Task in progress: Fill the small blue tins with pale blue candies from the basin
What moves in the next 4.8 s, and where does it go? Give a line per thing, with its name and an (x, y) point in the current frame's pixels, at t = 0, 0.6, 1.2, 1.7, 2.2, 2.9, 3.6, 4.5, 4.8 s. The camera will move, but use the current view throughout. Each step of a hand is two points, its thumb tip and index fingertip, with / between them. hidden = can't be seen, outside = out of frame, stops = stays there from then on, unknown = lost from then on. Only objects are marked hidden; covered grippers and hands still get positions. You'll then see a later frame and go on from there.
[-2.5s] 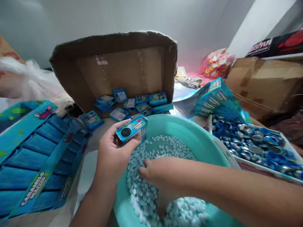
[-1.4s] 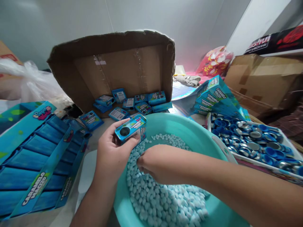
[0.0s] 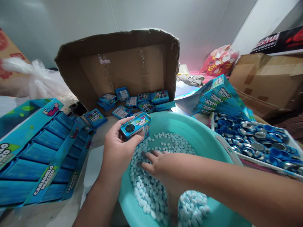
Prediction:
small blue candy tin: (136, 127) (136, 126) (135, 126) (134, 125) (134, 126) (139, 128) (144, 134) (146, 144) (147, 145)
handful of pale blue candies: hidden hidden hidden hidden hidden (150, 180) (142, 158) (147, 123) (148, 123)
left hand: (145, 130)/(135, 117) (146, 130)/(134, 117) (146, 130)/(134, 117) (144, 129)/(133, 116) (143, 130)/(134, 116) (147, 132)/(139, 119) (150, 142)/(145, 126) (149, 153)/(154, 137) (151, 154)/(156, 138)
right hand: (177, 226)/(138, 164) outside/(144, 169) (164, 201)/(147, 160) (138, 185)/(135, 150) outside/(148, 186) (150, 197)/(148, 179) (123, 170)/(137, 170) (139, 106)/(142, 116) (142, 106)/(144, 116)

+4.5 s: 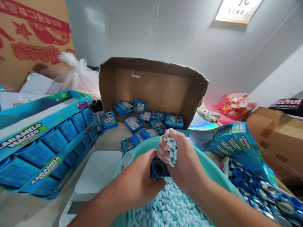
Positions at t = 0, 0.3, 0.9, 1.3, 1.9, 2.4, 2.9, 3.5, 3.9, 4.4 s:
handful of pale blue candies: (171, 150) (171, 150) (172, 150) (174, 149) (174, 149) (175, 150) (177, 151) stops
left hand: (161, 181)/(169, 164) (162, 183)/(171, 166) (161, 182)/(169, 165) (163, 183)/(172, 159) (163, 182)/(173, 161) (162, 182)/(170, 167) (164, 185)/(172, 168) stops
right hand: (167, 130)/(166, 140) (169, 131)/(168, 141) (170, 132)/(169, 144) (171, 132)/(170, 142) (172, 131)/(170, 142) (172, 132)/(171, 143) (175, 133)/(173, 144) stops

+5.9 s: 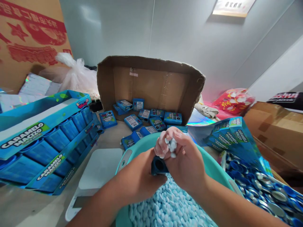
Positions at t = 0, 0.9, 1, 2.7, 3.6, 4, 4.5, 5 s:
small blue candy tin: (159, 166) (158, 166) (159, 164) (148, 144) (150, 144) (150, 144) (151, 144) (152, 146)
handful of pale blue candies: (171, 146) (162, 149) (162, 149) hidden hidden hidden hidden hidden
left hand: (162, 177)/(173, 162) (164, 176)/(172, 161) (164, 174)/(172, 160) (158, 145)/(145, 130) (159, 147)/(149, 130) (160, 147)/(149, 131) (160, 148)/(150, 131) (162, 149)/(150, 132)
right hand: (171, 133)/(170, 143) (174, 133)/(170, 142) (173, 133)/(168, 142) (163, 161)/(169, 157) unknown

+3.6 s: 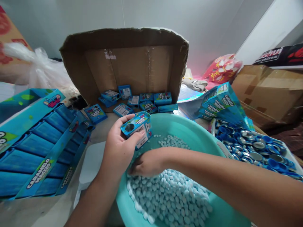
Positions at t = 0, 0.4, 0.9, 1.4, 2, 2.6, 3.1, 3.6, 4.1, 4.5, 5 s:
small blue candy tin: (137, 128) (137, 128) (138, 128) (139, 129) (142, 129) (142, 151) (150, 150) (147, 149) (149, 146) (149, 141) (141, 136)
handful of pale blue candies: hidden hidden hidden (148, 181) (151, 172) (155, 137) (152, 136) (151, 139) (149, 139) (151, 136) (145, 132)
left hand: (145, 128)/(134, 115) (147, 129)/(135, 115) (147, 129)/(135, 115) (149, 129)/(137, 117) (150, 131)/(139, 119) (159, 151)/(162, 142) (158, 155)/(157, 151) (158, 155)/(159, 145) (157, 153)/(158, 144) (156, 147)/(155, 131) (154, 137)/(146, 119)

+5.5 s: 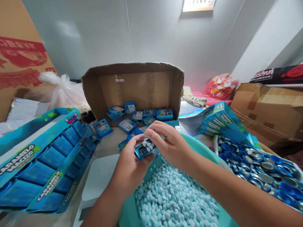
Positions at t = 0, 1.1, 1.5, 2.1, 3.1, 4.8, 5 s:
small blue candy tin: (145, 149) (140, 153) (140, 152) (143, 152) (138, 141) stops
left hand: (154, 152)/(147, 136) (154, 152)/(149, 138) (154, 152)/(149, 140) (155, 153)/(149, 139) (146, 142)/(129, 127) (142, 141)/(123, 128) (143, 141)/(125, 128)
right hand: (145, 131)/(149, 144) (143, 145)/(127, 149) (144, 143)/(127, 146) (150, 137)/(130, 147) (156, 126)/(149, 131) (148, 167)/(152, 162) (148, 173)/(146, 169)

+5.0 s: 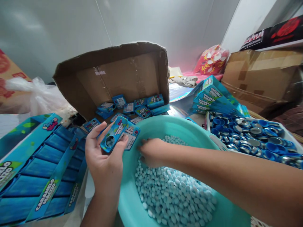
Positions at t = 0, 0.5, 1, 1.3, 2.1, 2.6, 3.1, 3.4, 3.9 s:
right hand: (143, 161)/(141, 158) (137, 182)/(138, 173) (145, 183)/(143, 178) (149, 151)/(147, 145) (140, 193)/(143, 178) (146, 164)/(143, 151) (143, 194)/(142, 178) (146, 197)/(146, 184) (142, 173)/(141, 162)

